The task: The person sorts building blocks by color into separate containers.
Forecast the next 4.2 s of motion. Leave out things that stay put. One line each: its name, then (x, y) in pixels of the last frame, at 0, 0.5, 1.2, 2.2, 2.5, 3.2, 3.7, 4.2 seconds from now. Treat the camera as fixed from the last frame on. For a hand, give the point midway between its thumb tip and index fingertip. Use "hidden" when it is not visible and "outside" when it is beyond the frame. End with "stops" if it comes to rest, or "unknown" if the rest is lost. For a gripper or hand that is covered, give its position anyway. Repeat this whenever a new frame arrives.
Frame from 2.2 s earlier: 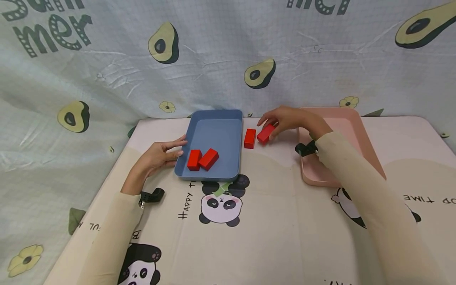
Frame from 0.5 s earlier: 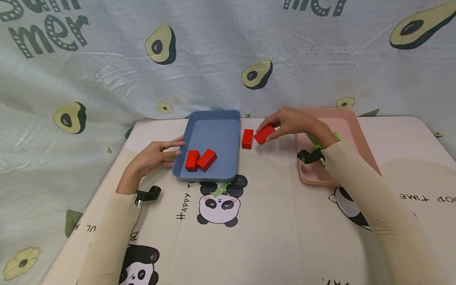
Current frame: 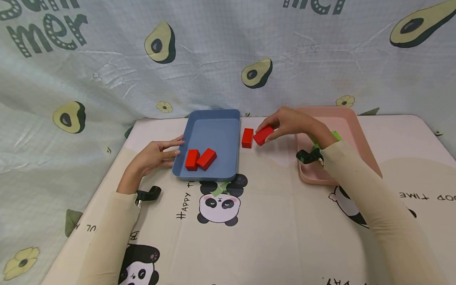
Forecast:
red rectangular block: (264, 135) (263, 136) (257, 139) (248, 145) (247, 147) (244, 149) (240, 150) (236, 153)
right hand: (258, 137) (257, 137) (253, 140) (244, 148) (242, 149) (239, 152) (235, 154) (232, 156)

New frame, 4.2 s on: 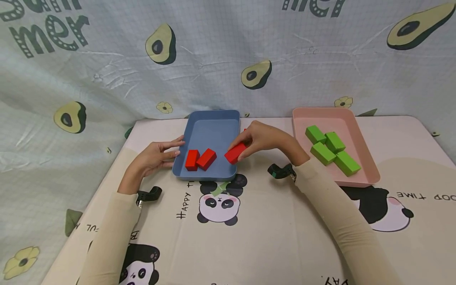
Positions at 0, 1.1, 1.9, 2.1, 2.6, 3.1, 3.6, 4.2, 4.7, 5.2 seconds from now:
red rectangular block: (236, 153) (225, 152) (222, 148) (222, 147) (218, 145) (214, 138) (213, 136) (209, 139) (203, 141) (203, 143)
right hand: (232, 156) (220, 155) (219, 149) (219, 148) (214, 147) (211, 138) (210, 135) (204, 137) (198, 140) (196, 142)

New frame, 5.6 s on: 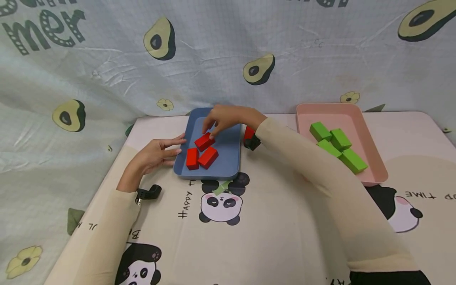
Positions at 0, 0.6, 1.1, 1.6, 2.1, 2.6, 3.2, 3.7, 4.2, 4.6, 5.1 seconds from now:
right hand: (204, 137) (228, 126) (241, 126) (246, 131) (246, 133) (248, 138) (248, 132) (250, 133) (252, 134) (253, 136) (252, 140)

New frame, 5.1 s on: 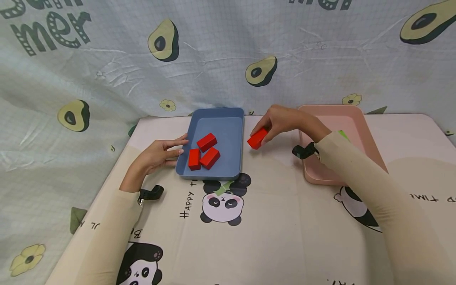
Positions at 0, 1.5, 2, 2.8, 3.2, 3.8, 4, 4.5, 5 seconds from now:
red rectangular block: (257, 139) (251, 141) (249, 141) (243, 141) (241, 141) (236, 140) (234, 141) (231, 143) (228, 142)
right hand: (254, 141) (247, 144) (245, 143) (241, 143) (239, 143) (233, 142) (231, 143) (227, 145) (224, 144)

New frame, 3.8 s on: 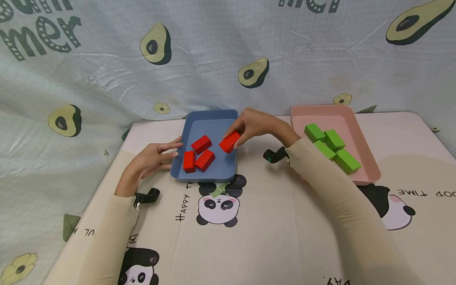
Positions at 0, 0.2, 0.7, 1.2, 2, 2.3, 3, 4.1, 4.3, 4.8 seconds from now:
red rectangular block: (230, 142) (228, 143) (226, 144) (222, 144) (220, 144) (219, 144) (221, 145) (216, 147) (215, 148) (214, 150)
right hand: (227, 144) (225, 144) (221, 146) (218, 146) (216, 146) (215, 146) (218, 147) (213, 149) stops

